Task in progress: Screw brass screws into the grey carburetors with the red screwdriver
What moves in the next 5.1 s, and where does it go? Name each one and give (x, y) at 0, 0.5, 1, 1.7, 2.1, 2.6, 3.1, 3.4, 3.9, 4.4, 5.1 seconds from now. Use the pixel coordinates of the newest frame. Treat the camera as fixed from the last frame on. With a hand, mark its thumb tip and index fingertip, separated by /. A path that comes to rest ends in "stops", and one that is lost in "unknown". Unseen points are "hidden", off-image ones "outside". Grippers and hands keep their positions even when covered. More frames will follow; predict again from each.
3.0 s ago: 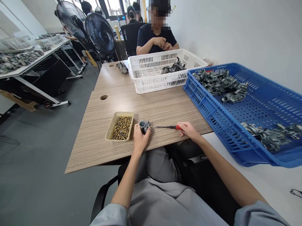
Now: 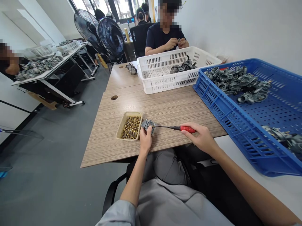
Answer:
right hand: (182, 131)/(180, 128) (185, 130)/(182, 126) (186, 130)/(183, 126) (186, 130)/(183, 126) (186, 131)/(182, 127) (186, 131)/(182, 127) (187, 132)/(183, 128) (187, 132)/(183, 128) (188, 131)/(183, 128) (189, 131)/(185, 127) (187, 134)/(185, 130)

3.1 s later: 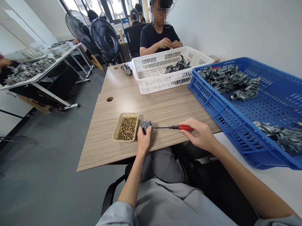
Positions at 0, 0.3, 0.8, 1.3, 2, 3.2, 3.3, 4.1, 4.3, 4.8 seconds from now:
right hand: (182, 130)/(178, 127) (182, 130)/(178, 127) (182, 130)/(178, 127) (183, 130)/(180, 126) (182, 132)/(179, 129) (181, 128)/(184, 134) (182, 126)/(186, 135) (181, 126)/(188, 131) (184, 124)/(188, 128) (182, 130)/(180, 127)

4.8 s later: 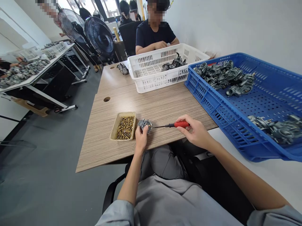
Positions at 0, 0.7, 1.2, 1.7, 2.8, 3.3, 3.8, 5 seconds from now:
red-handled screwdriver: (172, 125) (172, 125) (173, 125) (172, 125) (173, 126) (182, 117) (184, 118) (193, 115)
grey carburetor: (145, 126) (145, 126) (146, 127) (146, 127) (148, 126) (150, 127) (158, 124) (157, 124)
left hand: (147, 124)/(147, 123) (147, 125)/(148, 123) (148, 125)/(148, 124) (148, 125)/(149, 124) (150, 126)/(150, 125) (156, 127)/(151, 129) (162, 129)/(157, 122) (128, 121)/(128, 120)
right hand: (178, 127)/(177, 124) (182, 128)/(176, 126) (184, 128)/(177, 126) (184, 128)/(177, 126) (178, 127)/(180, 127) (188, 114)/(189, 116) (191, 114)/(191, 116) (196, 112)/(199, 117)

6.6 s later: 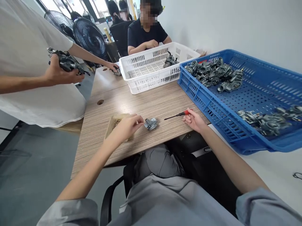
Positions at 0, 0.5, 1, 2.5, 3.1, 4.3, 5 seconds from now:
red-handled screwdriver: (180, 114) (179, 115) (179, 116) (167, 126) (164, 129) stops
small brass screw: (143, 122) (150, 124) hidden hidden hidden hidden hidden
left hand: (142, 123)/(141, 125) (150, 125)/(151, 127) (153, 125)/(151, 125) (152, 128)/(152, 126) stops
right hand: (186, 108)/(190, 114) (186, 107)/(190, 115) (186, 108)/(190, 115) (173, 128)/(170, 125) (172, 133)/(166, 131) (171, 132)/(171, 128) (172, 130)/(172, 128)

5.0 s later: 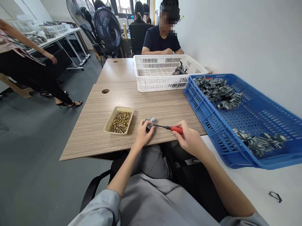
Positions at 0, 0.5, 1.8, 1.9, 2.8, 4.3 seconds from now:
red-handled screwdriver: (169, 128) (170, 129) (169, 129) (169, 129) (169, 129) (184, 129)
right hand: (175, 132)/(176, 130) (174, 132)/(175, 130) (173, 132)/(176, 131) (173, 133)/(175, 131) (172, 133)/(175, 132) (181, 117)/(181, 124)

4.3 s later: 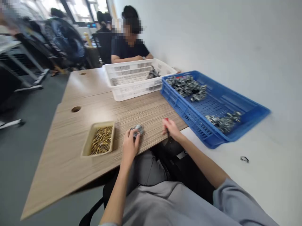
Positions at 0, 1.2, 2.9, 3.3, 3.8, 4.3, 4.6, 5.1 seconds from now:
red-handled screwdriver: (168, 129) (140, 128) hidden hidden (170, 76) (173, 72) (175, 63) (147, 116)
grey carburetor: hidden hidden hidden hidden hidden hidden (173, 73) (140, 125)
right hand: (162, 119)/(164, 124) (136, 137)/(137, 125) unknown

